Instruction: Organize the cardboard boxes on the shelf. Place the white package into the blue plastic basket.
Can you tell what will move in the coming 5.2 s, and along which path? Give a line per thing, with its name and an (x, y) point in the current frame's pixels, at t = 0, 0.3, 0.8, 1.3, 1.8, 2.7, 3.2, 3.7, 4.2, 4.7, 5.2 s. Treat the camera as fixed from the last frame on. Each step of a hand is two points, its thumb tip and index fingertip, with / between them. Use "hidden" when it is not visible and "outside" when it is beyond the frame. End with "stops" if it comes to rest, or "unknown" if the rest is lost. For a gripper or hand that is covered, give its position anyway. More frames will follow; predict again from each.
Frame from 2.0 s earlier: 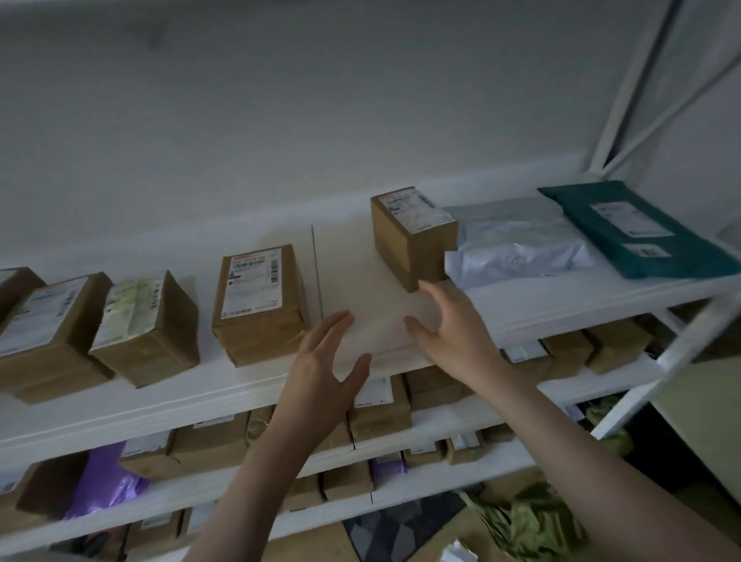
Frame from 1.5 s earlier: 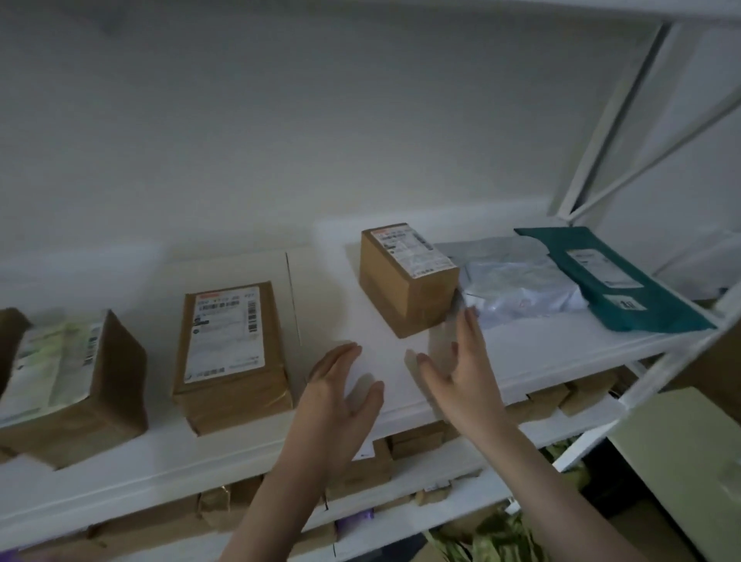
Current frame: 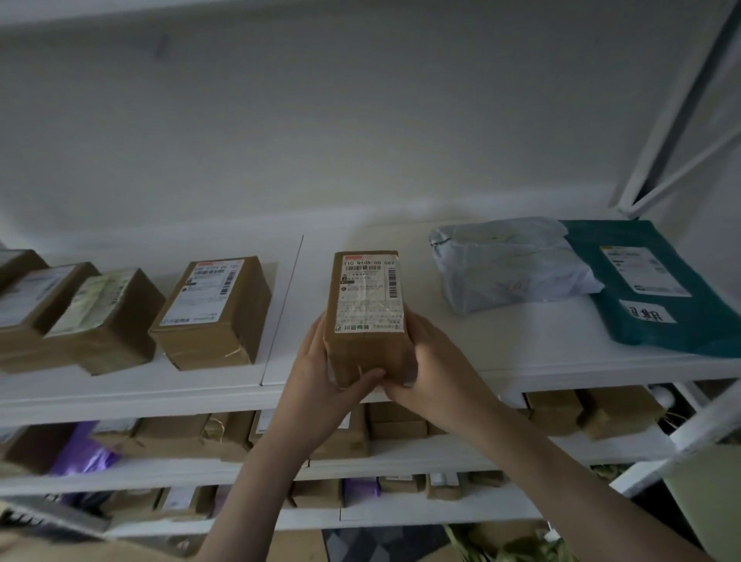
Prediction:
tall cardboard box with yellow-red sticker: (368, 315) (370, 292) (357, 296) (332, 311) (274, 299) stops
white plastic package: (512, 264) (512, 264) (512, 264) (512, 264) (512, 264) (512, 264) (505, 264) (502, 267) (532, 259) (461, 253) (378, 270)
left hand: (387, 371)/(354, 309) (388, 369)/(342, 295) (376, 373)/(334, 306) (349, 366)/(314, 305) (273, 358)/(256, 321) (439, 380)/(408, 347) (479, 323)/(439, 272) (482, 319)/(459, 274) (508, 334)/(486, 298) (448, 297)/(422, 261) (351, 305)/(336, 304)
right hand: (370, 376)/(374, 306) (384, 371)/(397, 292) (373, 374)/(388, 295) (339, 368)/(348, 300) (289, 352)/(301, 300) (581, 335)/(584, 312) (557, 312)/(579, 284) (564, 313)/(577, 295) (592, 279)/(609, 257) (485, 279)/(496, 233) (411, 315)/(413, 280)

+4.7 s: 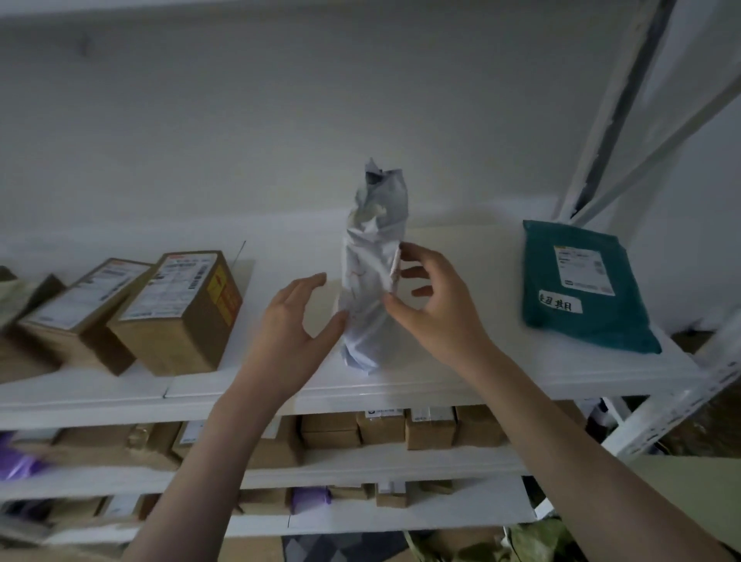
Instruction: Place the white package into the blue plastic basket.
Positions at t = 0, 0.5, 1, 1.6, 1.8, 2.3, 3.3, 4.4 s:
white plastic package: (373, 267) (290, 282) (331, 303) (345, 275) (355, 258) (350, 269) outside outside
left hand: (344, 312)/(325, 275) (248, 318)/(232, 317) (291, 361)/(278, 332) (322, 334)/(295, 299) (327, 330)/(293, 288) (328, 342)/(282, 290) outside outside
right hand: (382, 294)/(397, 248) (315, 329)/(321, 293) (374, 342)/(389, 296) (382, 328)/(398, 287) (403, 322)/(430, 264) (401, 333)/(423, 274) outside outside

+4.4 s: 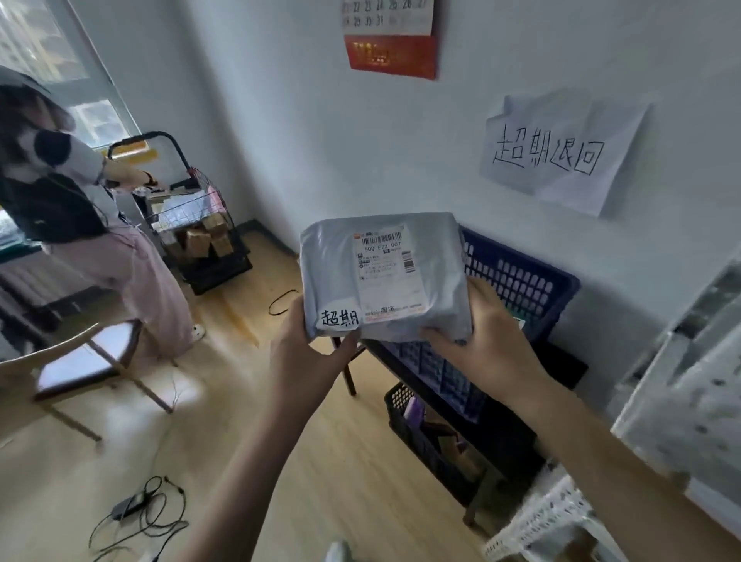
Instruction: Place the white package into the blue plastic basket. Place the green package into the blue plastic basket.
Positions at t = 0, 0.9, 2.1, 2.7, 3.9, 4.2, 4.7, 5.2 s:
white plastic package: (386, 278) (442, 263) (436, 295) (431, 287) stops
left hand: (357, 332)/(331, 301) (413, 262)/(411, 243) (407, 295)/(412, 280) (401, 269)/(408, 251) (413, 274)/(429, 252) (449, 309)/(464, 280) (578, 484)/(580, 421) outside
right hand: (422, 328)/(441, 284) (440, 282)/(464, 272) (433, 312)/(451, 309) (434, 275)/(451, 267) (457, 309)/(486, 299) (501, 355)/(538, 342) outside/(737, 558) outside

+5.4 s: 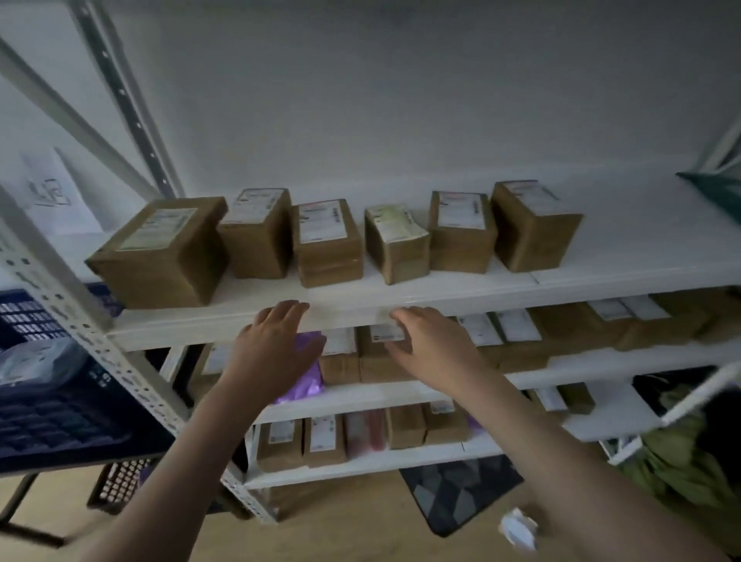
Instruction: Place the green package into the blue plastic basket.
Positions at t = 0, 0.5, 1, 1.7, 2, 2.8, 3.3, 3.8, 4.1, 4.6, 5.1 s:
green plastic package: (718, 191) (718, 191) (718, 191) (718, 191) (718, 191) (727, 213) (705, 224) (726, 214) outside (733, 166) (644, 194)
left hand: (323, 335)/(308, 298) (591, 333)/(552, 296) (710, 271)/(674, 244) outside outside/(738, 219) outside outside outside outside outside outside/(740, 211)
right hand: (386, 339)/(389, 312) (648, 325)/(630, 300) outside outside outside outside outside outside outside outside outside

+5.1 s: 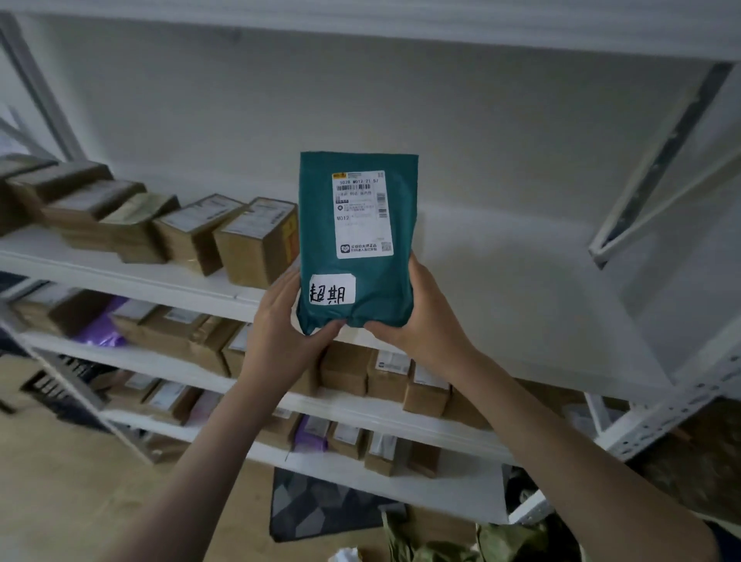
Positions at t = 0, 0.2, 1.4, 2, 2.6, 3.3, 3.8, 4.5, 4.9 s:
green plastic package: (358, 239) (243, 249) outside outside outside (10, 264) (15, 275) (17, 266) (17, 266)
left hand: (345, 320)/(322, 267) (236, 335)/(205, 280) outside outside outside outside outside outside outside
right hand: (358, 319)/(388, 245) (241, 324)/(267, 249) outside outside outside outside/(5, 266) outside/(2, 283) outside outside

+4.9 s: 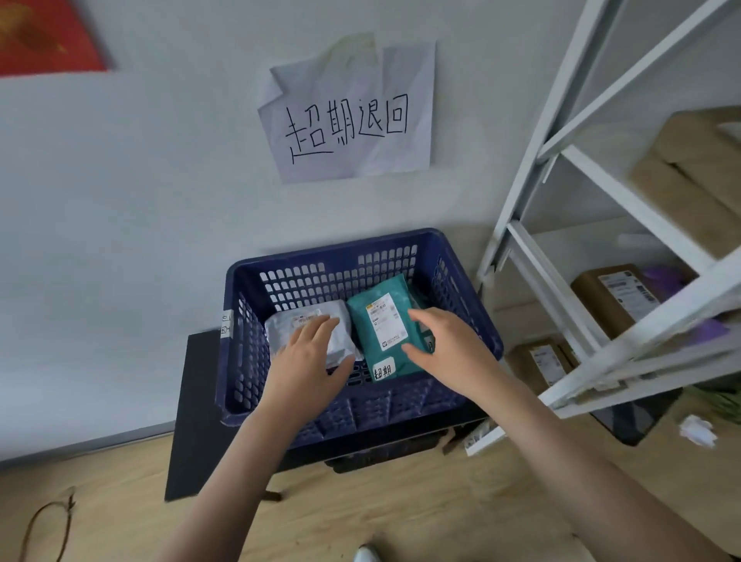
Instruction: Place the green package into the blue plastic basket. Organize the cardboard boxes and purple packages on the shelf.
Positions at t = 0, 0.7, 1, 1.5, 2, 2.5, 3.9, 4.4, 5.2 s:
flat cardboard box with white label: (641, 322) (641, 322) (641, 322) (641, 322) (641, 322) (641, 322) (724, 357) outside outside
left hand: (353, 352)/(337, 316) (621, 433)/(579, 377) (719, 443)/(681, 393) (709, 411)/(672, 380) (717, 390)/(676, 359) (699, 379)/(663, 343) (735, 417)/(708, 371) outside outside/(734, 398)
right hand: (404, 343)/(409, 305) (731, 430)/(715, 375) outside outside outside outside outside/(735, 372) outside outside

